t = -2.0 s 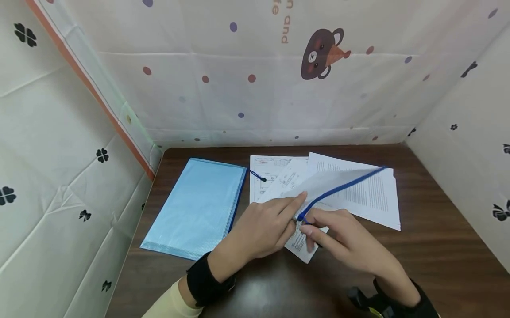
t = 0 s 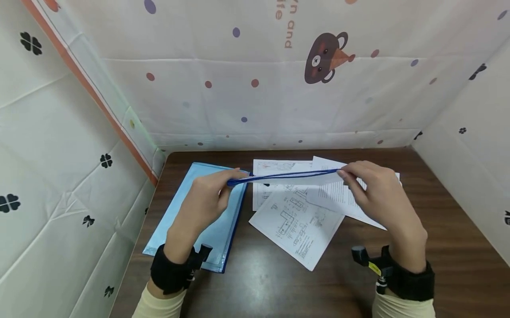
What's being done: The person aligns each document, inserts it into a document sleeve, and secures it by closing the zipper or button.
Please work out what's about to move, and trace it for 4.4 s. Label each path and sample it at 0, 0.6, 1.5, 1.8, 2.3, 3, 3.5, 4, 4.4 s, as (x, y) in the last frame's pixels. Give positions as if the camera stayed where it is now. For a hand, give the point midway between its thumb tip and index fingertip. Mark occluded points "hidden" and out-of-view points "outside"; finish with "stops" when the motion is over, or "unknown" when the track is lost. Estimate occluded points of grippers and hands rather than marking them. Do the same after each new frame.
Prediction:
translucent mesh pouch with blue zipper: (296, 179) (290, 172) (253, 191) (246, 193) (248, 197) (247, 208) (251, 239) (243, 227) (236, 226)
left hand: (243, 181) (240, 192) (258, 207) (251, 203) (256, 202) (266, 191) (284, 211) (267, 205) (257, 198)
right hand: (344, 177) (376, 154) (315, 165) (309, 163) (272, 189) (271, 187) unknown

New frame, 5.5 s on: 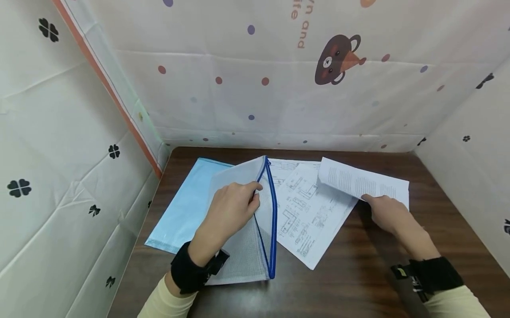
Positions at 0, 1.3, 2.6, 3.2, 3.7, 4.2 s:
stack of printed text pages: (364, 184) hidden (374, 185) (366, 191) (360, 199) (342, 204)

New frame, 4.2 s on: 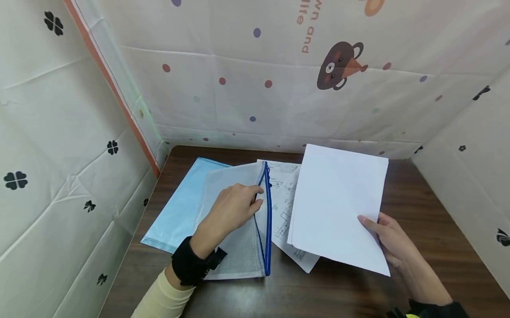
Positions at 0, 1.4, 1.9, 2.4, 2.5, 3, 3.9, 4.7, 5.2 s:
translucent mesh pouch with blue zipper: (233, 222) (232, 223) (232, 226) (232, 230) (234, 231) (236, 228) (242, 230) (247, 226) (246, 224)
stack of printed text pages: (340, 208) (311, 229) (308, 229) (309, 229) (309, 228) (307, 229) (300, 223) (280, 220) (267, 219)
left hand: (263, 198) (265, 202) (269, 206) (273, 217) (274, 219) (273, 215) (280, 221) (290, 221) (290, 221)
right hand: (362, 216) (336, 231) (332, 231) (331, 230) (331, 229) (329, 230) (324, 224) (302, 219) (291, 219)

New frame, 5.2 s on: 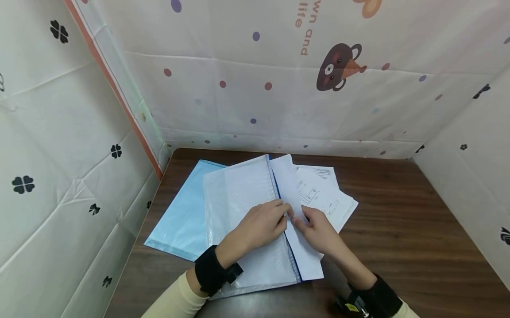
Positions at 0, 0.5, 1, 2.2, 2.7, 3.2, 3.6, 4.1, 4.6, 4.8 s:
translucent mesh pouch with blue zipper: (248, 224) (256, 224) (256, 227) (241, 221) (233, 217) (230, 217) (233, 218) (235, 220) stops
stack of printed text pages: (269, 220) (258, 224) (257, 227) (242, 221) (235, 217) (233, 216) (235, 218) (238, 220) stops
stack of technical drawing sheets: (319, 212) (319, 212) (319, 212) (319, 212) (319, 212) (290, 232) (310, 243) (311, 241) (306, 238) (307, 239)
left hand: (291, 221) (296, 222) (297, 227) (270, 204) (254, 193) (249, 190) (253, 192) (256, 195) stops
right hand: (293, 219) (288, 228) (286, 226) (268, 214) (289, 235) (320, 244) (329, 241) (308, 207) stops

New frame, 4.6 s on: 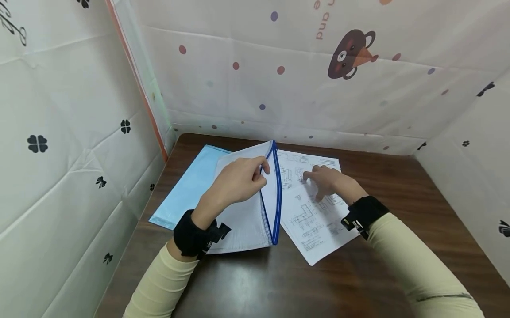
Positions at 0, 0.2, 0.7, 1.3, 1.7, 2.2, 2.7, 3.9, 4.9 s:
translucent mesh pouch with blue zipper: (243, 201) (244, 202) (245, 201) (245, 202) (246, 205) (247, 205) (246, 205) (247, 210) (248, 210)
stack of technical drawing sheets: (318, 214) (319, 214) (323, 216) (345, 230) (354, 254) (360, 230) (361, 219) (351, 200) (330, 212)
left hand: (266, 176) (266, 177) (268, 177) (269, 178) (271, 181) (273, 183) (273, 184) (277, 194) (280, 194)
right hand: (312, 192) (312, 193) (318, 191) (354, 203) (362, 224) (384, 215) (390, 211) (385, 203) (366, 209)

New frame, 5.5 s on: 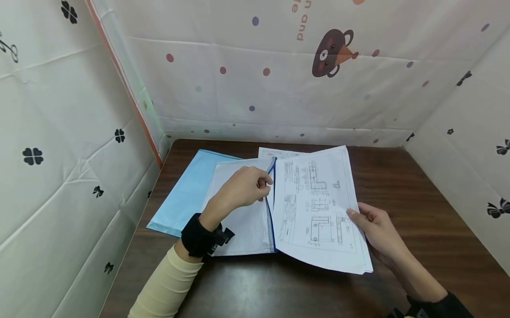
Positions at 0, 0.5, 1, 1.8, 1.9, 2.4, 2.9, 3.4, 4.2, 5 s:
translucent mesh pouch with blue zipper: (240, 207) (239, 206) (240, 210) (240, 207) (240, 206) (246, 206) (248, 206) (251, 210) (251, 207) (238, 203)
stack of technical drawing sheets: (317, 208) (316, 213) (312, 211) (307, 211) (306, 209) (297, 208) (286, 204) (263, 207) (253, 207) (240, 203)
left hand: (271, 187) (271, 186) (274, 197) (274, 190) (275, 191) (279, 193) (285, 196) (287, 196) (287, 190) (265, 184)
right hand: (350, 207) (347, 211) (342, 210) (338, 215) (336, 214) (326, 212) (309, 204) (288, 203) (278, 197) (279, 191)

